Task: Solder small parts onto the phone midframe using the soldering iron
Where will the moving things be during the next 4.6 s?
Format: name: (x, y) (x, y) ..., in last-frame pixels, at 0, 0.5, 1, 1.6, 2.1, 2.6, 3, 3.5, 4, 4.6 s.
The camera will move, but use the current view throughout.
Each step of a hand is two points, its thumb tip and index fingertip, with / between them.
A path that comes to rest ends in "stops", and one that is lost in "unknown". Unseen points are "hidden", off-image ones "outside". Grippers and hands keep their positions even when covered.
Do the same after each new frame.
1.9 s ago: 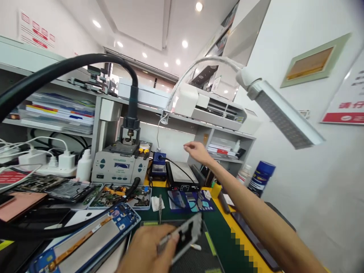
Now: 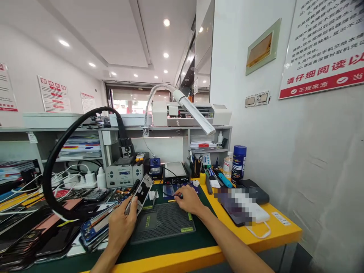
phone midframe: (140, 194) (138, 192) (140, 195) (142, 197) (147, 199) (153, 202) (164, 202) (167, 213) (166, 212) (165, 210)
metal tweezers: (154, 199) (155, 196) (172, 198) (177, 198) stops
left hand: (137, 200)/(134, 197) (134, 199)/(132, 196) (136, 202)/(136, 197) (137, 203)/(136, 200) (142, 207)/(140, 202) (147, 204)/(148, 202) (162, 200)/(166, 201) (163, 218)/(167, 213) (162, 217)/(167, 213) (162, 215)/(166, 210)
right hand: (174, 201)/(175, 195) (156, 194)/(158, 192) (175, 198)/(176, 196) (181, 198)/(181, 194) (183, 194)/(183, 192) (182, 184)/(182, 182) (176, 193)/(175, 194) (184, 196)/(185, 195) stops

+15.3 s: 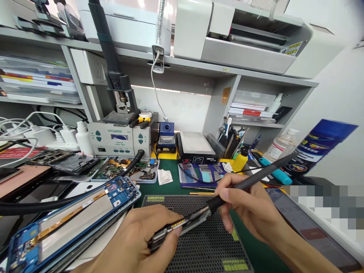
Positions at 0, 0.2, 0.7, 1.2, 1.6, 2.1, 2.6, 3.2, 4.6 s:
left hand: (176, 227)/(190, 231) (177, 225)/(189, 228) (175, 227)/(188, 231) (176, 226)/(189, 229) (177, 227)/(191, 230) (176, 227)/(191, 228) (175, 226)/(191, 227) (182, 225)/(189, 220) (175, 226)/(192, 227)

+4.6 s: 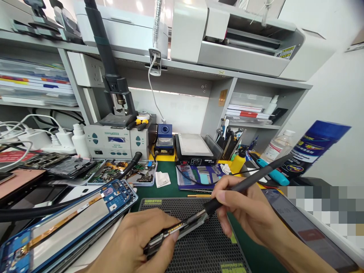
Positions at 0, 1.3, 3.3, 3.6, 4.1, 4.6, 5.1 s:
phone midframe: (179, 229) (189, 245) (189, 229) (186, 226) (183, 225) (183, 225) (184, 223)
black soldering iron: (225, 196) (224, 180) (235, 177) (232, 190) (221, 196) (222, 195) (222, 187)
left hand: (172, 230)/(189, 230) (178, 223)/(178, 232) (176, 234)/(192, 233) (171, 229)/(178, 222) (166, 228)/(168, 228) (166, 217)/(165, 236) (165, 205)/(163, 227)
right hand: (216, 192)/(219, 202) (220, 172)/(213, 176) (234, 172)/(228, 170) (231, 184)/(230, 194) (216, 189)/(221, 202) (220, 187)/(223, 199) (220, 182)/(221, 190)

